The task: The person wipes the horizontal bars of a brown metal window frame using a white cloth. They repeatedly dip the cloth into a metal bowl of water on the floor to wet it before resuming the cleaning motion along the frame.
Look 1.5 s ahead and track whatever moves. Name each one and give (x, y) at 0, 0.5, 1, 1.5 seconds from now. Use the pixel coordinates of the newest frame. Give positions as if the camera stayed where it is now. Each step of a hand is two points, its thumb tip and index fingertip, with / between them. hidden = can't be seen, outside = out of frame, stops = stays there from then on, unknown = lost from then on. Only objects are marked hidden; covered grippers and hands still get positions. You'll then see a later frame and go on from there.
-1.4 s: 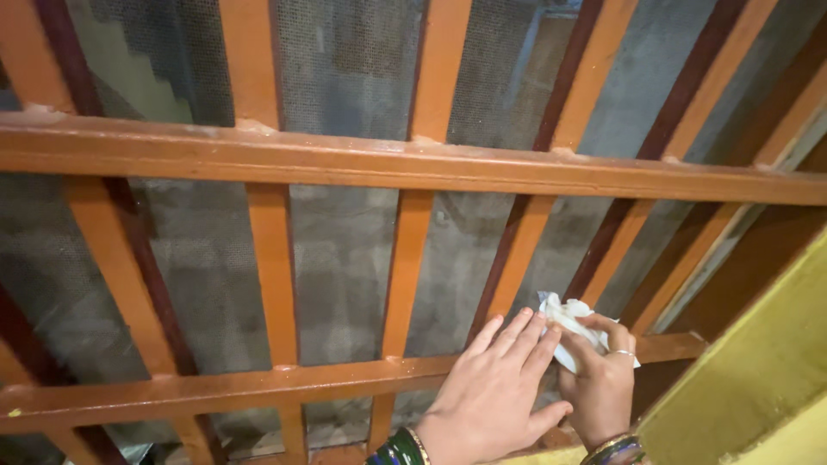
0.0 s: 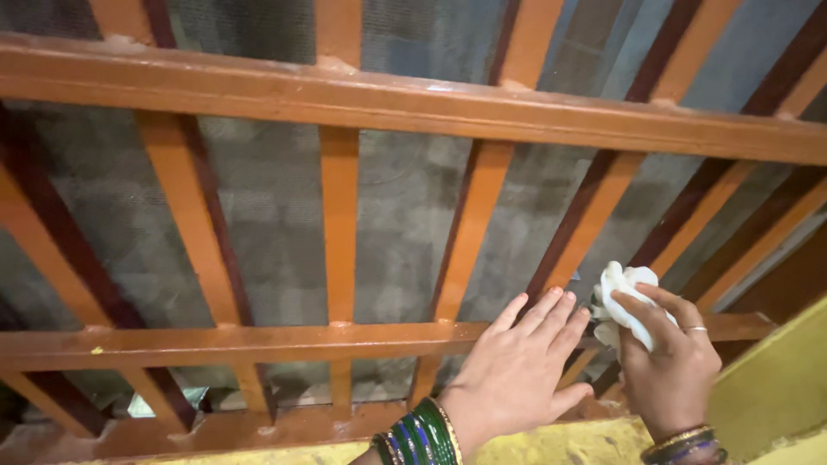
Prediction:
white cloth: (627, 300) (601, 323) (596, 308) (596, 313)
left hand: (586, 394)/(577, 309) (569, 396)/(558, 316) (575, 403)/(559, 314) (579, 415)/(559, 313)
right hand: (625, 326)/(623, 294) (579, 337)/(580, 306) (597, 330)/(600, 301) (596, 335)/(597, 305)

